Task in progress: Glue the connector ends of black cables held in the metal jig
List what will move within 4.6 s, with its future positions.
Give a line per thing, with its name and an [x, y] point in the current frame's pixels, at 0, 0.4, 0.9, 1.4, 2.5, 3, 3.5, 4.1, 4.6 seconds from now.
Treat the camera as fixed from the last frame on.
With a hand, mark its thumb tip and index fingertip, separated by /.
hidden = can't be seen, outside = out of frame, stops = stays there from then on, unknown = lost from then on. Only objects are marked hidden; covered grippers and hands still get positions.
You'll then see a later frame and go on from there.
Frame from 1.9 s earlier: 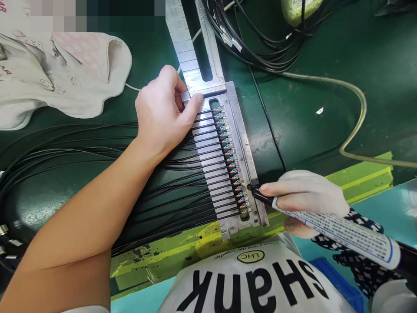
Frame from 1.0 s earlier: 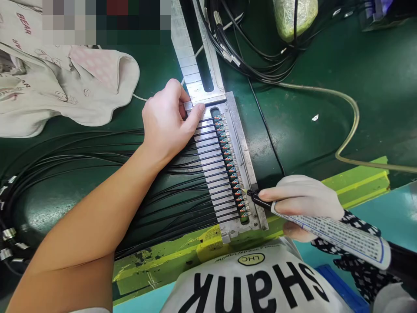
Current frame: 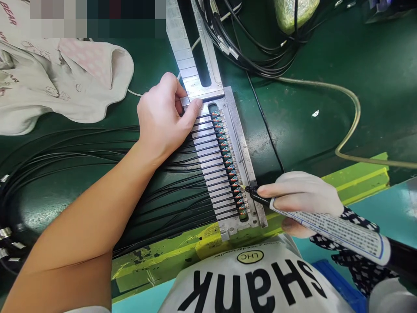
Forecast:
glue syringe with white label: [335, 230] [336, 232] [334, 230] [340, 238] [339, 247] [339, 247] [337, 242] [337, 244] [340, 247]
right hand: [286, 227]/[274, 213] [285, 227]/[275, 214] [284, 226]/[273, 211] [288, 231]/[277, 216] [289, 234]/[277, 224] [291, 235]/[277, 223] [283, 232]/[276, 221] [284, 234]/[277, 221] [288, 237]/[277, 224]

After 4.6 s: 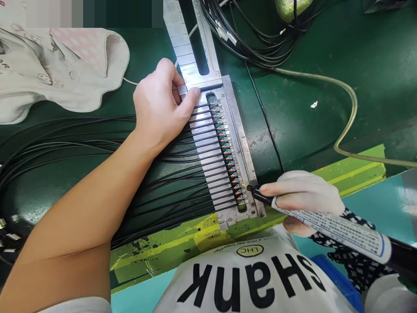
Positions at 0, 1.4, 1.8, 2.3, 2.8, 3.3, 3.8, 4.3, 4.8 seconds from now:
glue syringe with white label: [336, 229] [339, 239] [340, 238] [337, 235] [337, 234] [338, 237] [337, 233] [351, 254] [340, 248]
right hand: [285, 222]/[274, 210] [288, 232]/[276, 218] [291, 235]/[278, 218] [287, 228]/[274, 216] [285, 228]/[274, 213] [284, 230]/[276, 219] [286, 228]/[275, 213] [301, 240]/[284, 227] [289, 237]/[279, 224]

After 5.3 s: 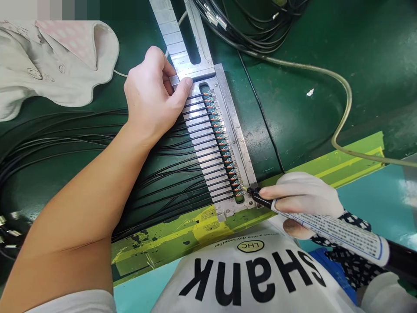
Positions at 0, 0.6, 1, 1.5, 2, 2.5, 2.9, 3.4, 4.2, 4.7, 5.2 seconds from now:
glue syringe with white label: [336, 231] [336, 230] [333, 228] [334, 230] [337, 242] [339, 244] [340, 243] [339, 240] [337, 237] [341, 260] [337, 254]
right hand: [286, 226]/[275, 214] [288, 226]/[275, 212] [286, 222]/[274, 210] [287, 224]/[275, 210] [286, 234]/[275, 219] [288, 234]/[277, 221] [289, 233]/[277, 223] [289, 233]/[278, 219] [287, 232]/[277, 215] [293, 250]/[277, 232] [290, 241]/[275, 226]

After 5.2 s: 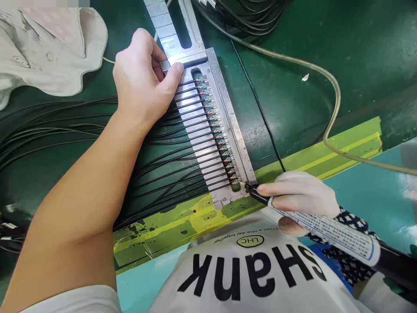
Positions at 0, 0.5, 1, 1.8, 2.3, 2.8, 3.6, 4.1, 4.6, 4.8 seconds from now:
glue syringe with white label: [330, 230] [334, 233] [334, 233] [330, 227] [329, 227] [332, 231] [385, 232] outside outside outside
left hand: [178, 77]/[166, 65] [177, 76]/[166, 64] [178, 76]/[165, 64] [178, 76]/[165, 65] [177, 76]/[166, 65] [180, 73]/[165, 63] [179, 68]/[165, 62] outside unknown
right hand: [284, 221]/[269, 209] [282, 226]/[271, 213] [282, 226]/[273, 213] [282, 221]/[270, 209] [282, 222]/[270, 208] [286, 225]/[272, 212] [320, 220]/[306, 198] outside outside outside

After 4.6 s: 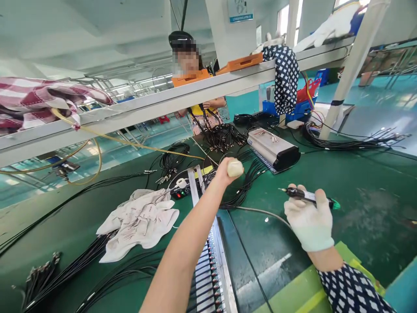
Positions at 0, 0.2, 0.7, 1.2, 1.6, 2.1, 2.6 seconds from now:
glue syringe with white label: [310, 197] [325, 198] [295, 215] [270, 233] [256, 185] [247, 188] [247, 188]
metal jig holding black cables: [210, 268] [210, 268] [210, 268] [210, 268] [210, 268] [210, 268] outside
tape-wrapped syringe sleeve: [227, 199] [231, 223] [184, 304] outside [283, 246] [267, 233] [267, 233]
right hand: [320, 192]/[304, 189] [337, 193]/[320, 190] [301, 209]/[284, 213] [254, 251]/[238, 243] [249, 191]/[253, 203] [206, 172]/[209, 168] [161, 136]/[176, 156]

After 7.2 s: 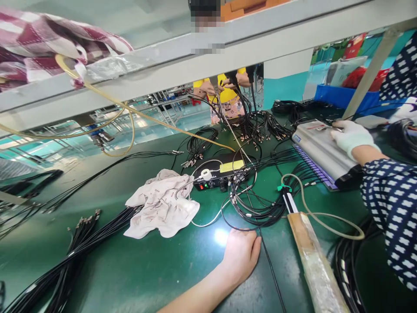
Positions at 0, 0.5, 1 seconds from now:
silver UV curing lamp: [328, 154] [342, 149] hidden
right hand: [331, 132]/[334, 126] [344, 125]/[349, 122] unknown

